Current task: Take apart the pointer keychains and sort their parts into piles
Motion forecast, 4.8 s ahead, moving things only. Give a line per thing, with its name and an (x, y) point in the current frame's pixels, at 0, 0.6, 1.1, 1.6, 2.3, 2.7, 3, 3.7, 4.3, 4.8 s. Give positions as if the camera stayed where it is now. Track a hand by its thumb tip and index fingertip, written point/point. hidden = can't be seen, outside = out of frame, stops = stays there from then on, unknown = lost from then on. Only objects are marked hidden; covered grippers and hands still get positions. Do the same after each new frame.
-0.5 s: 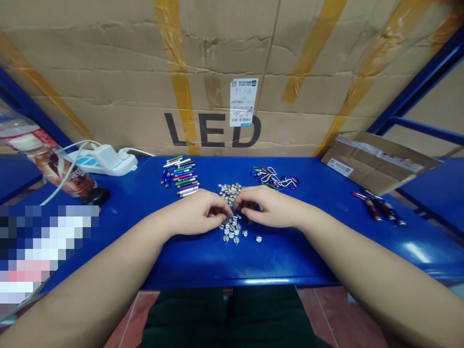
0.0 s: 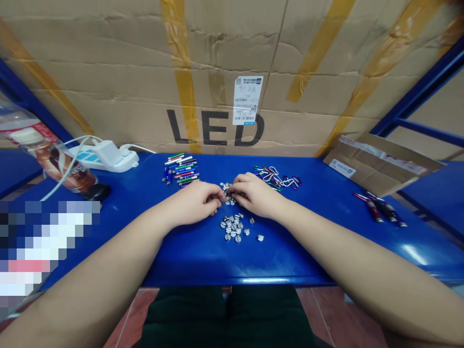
black pointer keychain body: (284, 214) (284, 214) (284, 214) (271, 204) (225, 187) (224, 188) (222, 186) (229, 192) (229, 195) (223, 192)
dark carabiner clip with chain: hidden hidden hidden (266, 185) (245, 180) hidden hidden hidden hidden hidden
left hand: (215, 203)/(225, 204) (216, 202)/(223, 202) (217, 203)/(224, 203) (225, 192)/(229, 194) (239, 190)/(236, 185) (235, 192)/(235, 188) (231, 189)/(232, 184) (235, 192)/(237, 194) (236, 194)/(232, 208) (234, 194)/(236, 193)
right hand: (233, 194)/(227, 195) (251, 205)/(244, 208) (259, 194)/(250, 198) (264, 195)/(262, 191) (248, 185)/(249, 171) (246, 183)/(252, 181) (242, 184)/(243, 183) (244, 193)/(255, 194) (246, 197)/(250, 209) (236, 189)/(237, 191)

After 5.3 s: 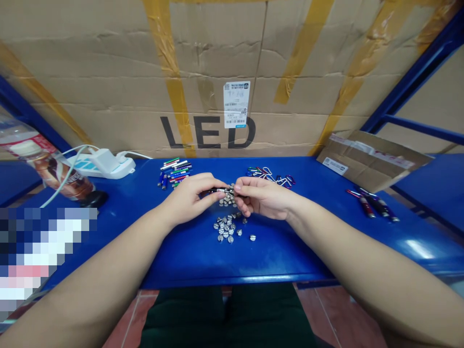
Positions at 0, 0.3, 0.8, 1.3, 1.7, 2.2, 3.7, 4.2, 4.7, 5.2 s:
black pointer keychain body: (213, 191) (217, 193) (211, 190) (211, 190) (215, 191) (214, 182) (219, 189) (219, 190) (219, 190) (224, 190)
left hand: (225, 194)/(229, 189) (225, 195)/(229, 195) (225, 189)/(225, 194) (222, 193)/(226, 189) (218, 191)/(228, 189) (218, 186)/(223, 181) (226, 186)/(229, 190) (230, 185)/(219, 199) (226, 186)/(224, 195) (230, 194)/(235, 193)
right hand: (230, 188)/(239, 193) (230, 198)/(230, 190) (236, 193)/(239, 196) (254, 203)/(265, 201) (255, 201)/(264, 202) (252, 184)/(259, 187) (233, 195)/(233, 193) (232, 195)/(230, 195) (227, 188)/(239, 201) (229, 185)/(239, 198)

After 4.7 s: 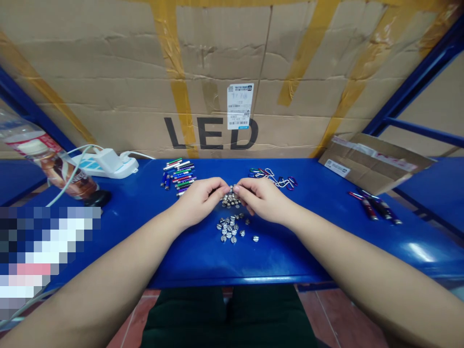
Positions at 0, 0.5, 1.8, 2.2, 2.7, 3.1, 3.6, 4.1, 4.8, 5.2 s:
black pointer keychain body: (223, 190) (227, 190) (228, 199) (224, 195) (227, 196) (226, 201) (224, 193) (229, 199) (221, 197) (225, 196)
left hand: (230, 187)/(227, 196) (234, 194)/(238, 193) (234, 203)/(236, 202) (232, 197)/(231, 204) (237, 194)/(230, 209) (235, 203)/(234, 210) (231, 197)/(235, 191) (235, 197)/(235, 206) (235, 199)/(231, 198) (236, 189)/(226, 206)
right hand: (231, 188)/(242, 201) (233, 186)/(242, 199) (229, 195)/(241, 206) (239, 196)/(241, 205) (237, 200)/(238, 205) (236, 202)/(238, 211) (235, 191)/(250, 200) (239, 202)/(246, 209) (239, 200)/(242, 207) (239, 199)/(241, 205)

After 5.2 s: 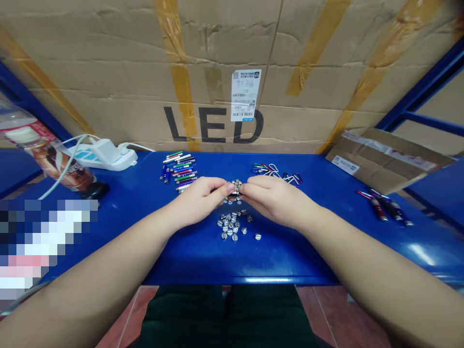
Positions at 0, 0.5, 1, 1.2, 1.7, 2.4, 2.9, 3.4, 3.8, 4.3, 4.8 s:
dark carabiner clip with chain: hidden hidden hidden hidden hidden hidden (251, 196) (251, 199) (252, 199) (253, 192) (253, 185)
left hand: (238, 185)/(227, 202) (241, 198)/(234, 190) (238, 190)/(235, 194) (237, 189)/(231, 194) (238, 189)/(232, 195) (241, 188)/(230, 206) (238, 196)/(240, 203) (244, 197)/(235, 210) (241, 202)/(242, 198) (235, 191)/(236, 194) (233, 189)/(233, 185)
right hand: (242, 195)/(244, 201) (244, 194)/(243, 198) (242, 197)/(244, 203) (241, 194)/(244, 201) (242, 193)/(245, 201) (242, 200)/(245, 207) (243, 199)/(246, 207) (244, 201)/(247, 209) (241, 194)/(255, 202) (245, 195)/(251, 205) (242, 188)/(246, 198)

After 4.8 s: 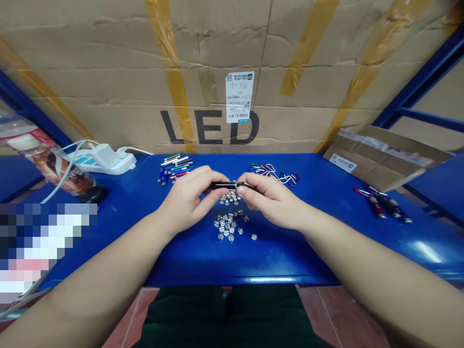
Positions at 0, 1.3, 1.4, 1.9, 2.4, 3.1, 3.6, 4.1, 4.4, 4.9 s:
black pointer keychain body: (222, 186) (215, 193) (215, 194) (216, 198) (204, 182) (199, 177) (220, 186) (221, 192) (217, 189) (199, 187)
dark carabiner clip with chain: (247, 186) (244, 189) (244, 189) (255, 183) (264, 178) hidden hidden hidden hidden hidden
left hand: (227, 190)/(228, 186) (231, 195)/(228, 193) (232, 196)/(227, 195) (229, 199)/(227, 195) (216, 184)/(214, 178) (200, 182)/(204, 174) (229, 190)/(232, 185) (228, 185)/(225, 200) (232, 192)/(227, 192) (214, 187)/(211, 192)
right hand: (236, 188)/(241, 198) (242, 192)/(247, 196) (244, 192)/(250, 198) (238, 193)/(240, 199) (267, 179)/(266, 179) (284, 173)/(291, 174) (234, 186)/(240, 197) (235, 196)/(244, 204) (237, 188)/(244, 201) (253, 206)/(265, 213)

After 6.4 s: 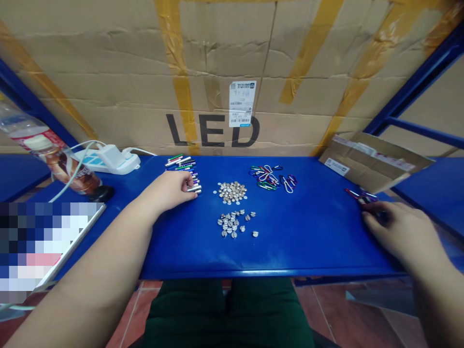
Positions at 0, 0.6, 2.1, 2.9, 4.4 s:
red pointer keychain: (366, 203) (319, 192) (221, 187) (222, 187) (229, 185)
left hand: (196, 194)/(190, 189) (228, 200)/(227, 198) (224, 190)/(231, 186) (226, 186)/(229, 184) (232, 189)/(236, 184)
right hand: (364, 210)/(364, 211) (318, 195)/(322, 180) (232, 190)/(238, 184) (231, 193)/(233, 189) (234, 184)/(241, 190)

